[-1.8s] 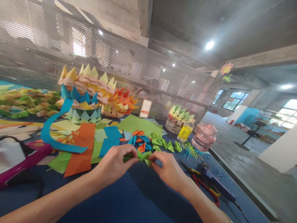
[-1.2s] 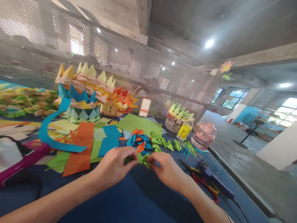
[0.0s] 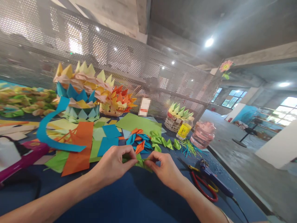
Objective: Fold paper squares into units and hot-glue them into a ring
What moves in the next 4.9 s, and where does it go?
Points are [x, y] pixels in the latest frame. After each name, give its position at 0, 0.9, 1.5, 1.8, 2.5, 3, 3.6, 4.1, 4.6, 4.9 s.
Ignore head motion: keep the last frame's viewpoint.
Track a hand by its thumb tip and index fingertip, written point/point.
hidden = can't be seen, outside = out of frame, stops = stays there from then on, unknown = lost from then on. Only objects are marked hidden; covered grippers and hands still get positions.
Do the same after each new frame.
green folded paper chain: [135, 160] [135, 161] [135, 164] [141, 167] [141, 163] [142, 161] [145, 161] [142, 159] [142, 158] [142, 156]
blue hot glue gun: [212, 177] [212, 177] [212, 177] [212, 177] [212, 177] [212, 177] [212, 177] [212, 177] [215, 174] [212, 162]
left hand: [135, 159]/[133, 163] [134, 158]/[133, 164] [138, 163]/[146, 154] [140, 161]/[136, 167] [137, 159]/[139, 161] [140, 161]/[143, 159] [139, 161]/[141, 166] [135, 156]/[137, 162] stops
right hand: [145, 162]/[147, 167] [143, 166]/[143, 167] [143, 169]/[140, 168] [138, 169]/[138, 170] [139, 168]/[141, 171] [140, 165]/[144, 170] [142, 167]/[143, 167] [213, 176]/[210, 170] [217, 179]/[215, 171] [202, 164]/[198, 161]

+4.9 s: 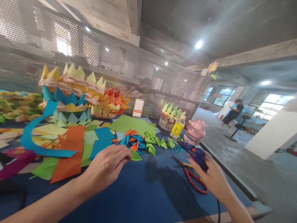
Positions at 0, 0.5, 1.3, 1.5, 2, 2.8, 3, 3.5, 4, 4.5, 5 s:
blue hot glue gun: [198, 156] [158, 158] [156, 160] [157, 160] [164, 165] [211, 166] [206, 166] [208, 170] stops
right hand: [192, 159]/[189, 157] [157, 167]/[155, 165] [155, 170]/[153, 168] [156, 171]/[156, 170] [162, 172]/[166, 175] [206, 170]/[207, 165] [206, 171]/[206, 166] [164, 151]/[164, 157] [154, 149]/[154, 152] [153, 149]/[150, 149] [146, 150]/[149, 147]

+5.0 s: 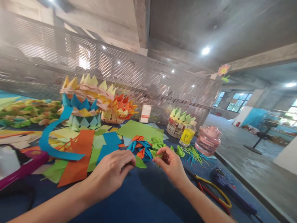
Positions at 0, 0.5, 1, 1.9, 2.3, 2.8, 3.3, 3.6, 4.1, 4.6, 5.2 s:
green folded paper chain: [139, 163] [136, 164] [136, 165] [139, 169] [140, 171] [102, 168] [109, 161] [110, 156] [111, 155] [122, 166] [122, 167]
green folded paper unit: [157, 155] [148, 164] [146, 166] [147, 171] [147, 173] [145, 175] [143, 177] [142, 178] [142, 175] [141, 174] [141, 176]
left hand: [133, 161]/[132, 168] [135, 164]/[133, 169] [136, 165]/[133, 170] [137, 169]/[135, 176] [138, 170]/[143, 169] [140, 174]/[141, 180] [134, 176]/[134, 189] [135, 170]/[134, 183] [135, 167]/[135, 177] [135, 167]/[138, 171] [134, 169]/[140, 170]
right hand: [153, 157]/[157, 155] [148, 165]/[148, 164] [146, 168]/[147, 167] [143, 177]/[142, 168] [144, 175]/[143, 177] [142, 177]/[142, 183] [140, 181]/[138, 187] [139, 180]/[139, 180] [137, 184]/[138, 176] [160, 152]/[158, 147] [157, 148]/[156, 144]

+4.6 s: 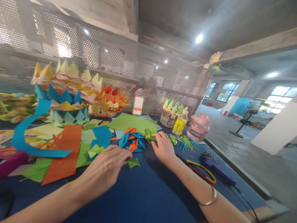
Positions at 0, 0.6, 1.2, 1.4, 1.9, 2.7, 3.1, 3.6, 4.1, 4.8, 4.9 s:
green folded paper chain: [114, 157] [114, 159] [114, 159] [114, 160] [115, 159] [115, 160] [115, 161] [115, 161] [116, 162] [110, 151] [110, 150]
blue hot glue gun: [215, 168] [215, 168] [215, 168] [215, 168] [215, 168] [215, 168] [215, 168] [215, 168] [220, 156] [159, 154] [159, 155]
green folded paper unit: [134, 163] [134, 165] [134, 165] [135, 166] [135, 166] [136, 167] [136, 169] [137, 168] [136, 168] [133, 154] [133, 153]
green folded paper unit: hidden hidden hidden hidden [156, 142] [156, 149] stops
left hand: [127, 157]/[132, 161] [126, 159]/[134, 159] [126, 159]/[134, 159] [126, 160]/[133, 162] [124, 161]/[132, 165] [123, 161]/[129, 167] [121, 163]/[134, 167] [120, 162]/[129, 169] [121, 165]/[134, 172] [126, 151]/[126, 158] [126, 150]/[125, 157]
right hand: [153, 141]/[152, 137] [150, 138]/[150, 134] [150, 138]/[149, 136] [150, 141]/[150, 135] [156, 142]/[154, 137] [162, 140]/[160, 138] [201, 147]/[197, 142] [221, 175]/[215, 161] [211, 157]/[210, 156] [156, 162]/[156, 159] [156, 162]/[156, 159]

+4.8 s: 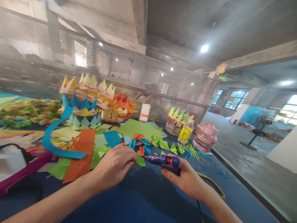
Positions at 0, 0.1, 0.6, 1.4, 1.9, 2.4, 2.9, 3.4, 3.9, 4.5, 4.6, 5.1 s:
blue hot glue gun: [167, 162] [166, 163] [165, 168] [167, 168] [176, 165] [229, 177] [232, 186] stops
green folded paper unit: [163, 154] [163, 154] [163, 154] [163, 154] [163, 154] [163, 154] [163, 154] [162, 155] [150, 160] [148, 164] [148, 164] [147, 167]
left hand: [134, 158]/[134, 165] [135, 157]/[134, 163] [137, 160]/[138, 165] [136, 159]/[139, 163] [136, 156]/[137, 158] [137, 159]/[138, 161] [137, 159]/[137, 163] [136, 160]/[135, 165] [136, 158]/[133, 163] [137, 161]/[135, 166] stops
right hand: [162, 170]/[162, 168] [162, 170]/[162, 167] [161, 177]/[164, 177] [162, 176]/[167, 178] [173, 169]/[178, 173] [224, 182]/[226, 176] [187, 168]/[181, 155] [162, 157]/[159, 155] [151, 160]/[151, 161] [146, 166]/[145, 168] stops

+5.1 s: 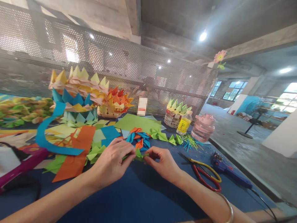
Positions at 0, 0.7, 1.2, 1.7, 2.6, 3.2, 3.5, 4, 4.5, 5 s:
green folded paper chain: [117, 154] [116, 154] [117, 153] [119, 157] [111, 160] [131, 154] [131, 155] [132, 150] stops
green folded paper unit: [145, 157] [145, 159] [146, 159] [145, 159] [141, 167] [150, 155] [150, 155] [152, 154] [153, 152] [157, 151]
left hand: [135, 151]/[134, 157] [134, 153]/[134, 159] [135, 154]/[135, 161] [136, 158]/[143, 147] [136, 161]/[133, 171] [131, 146]/[129, 146] [128, 155]/[128, 154] [130, 149]/[132, 144] [129, 148]/[129, 153] [128, 147]/[128, 155]
right hand: [145, 158]/[143, 160] [142, 160]/[143, 163] [140, 165]/[140, 163] [143, 162]/[142, 162] [142, 164]/[141, 171] [146, 159]/[146, 158] [146, 160]/[147, 160] [147, 157]/[149, 160] [148, 155]/[153, 160] [155, 148]/[158, 156]

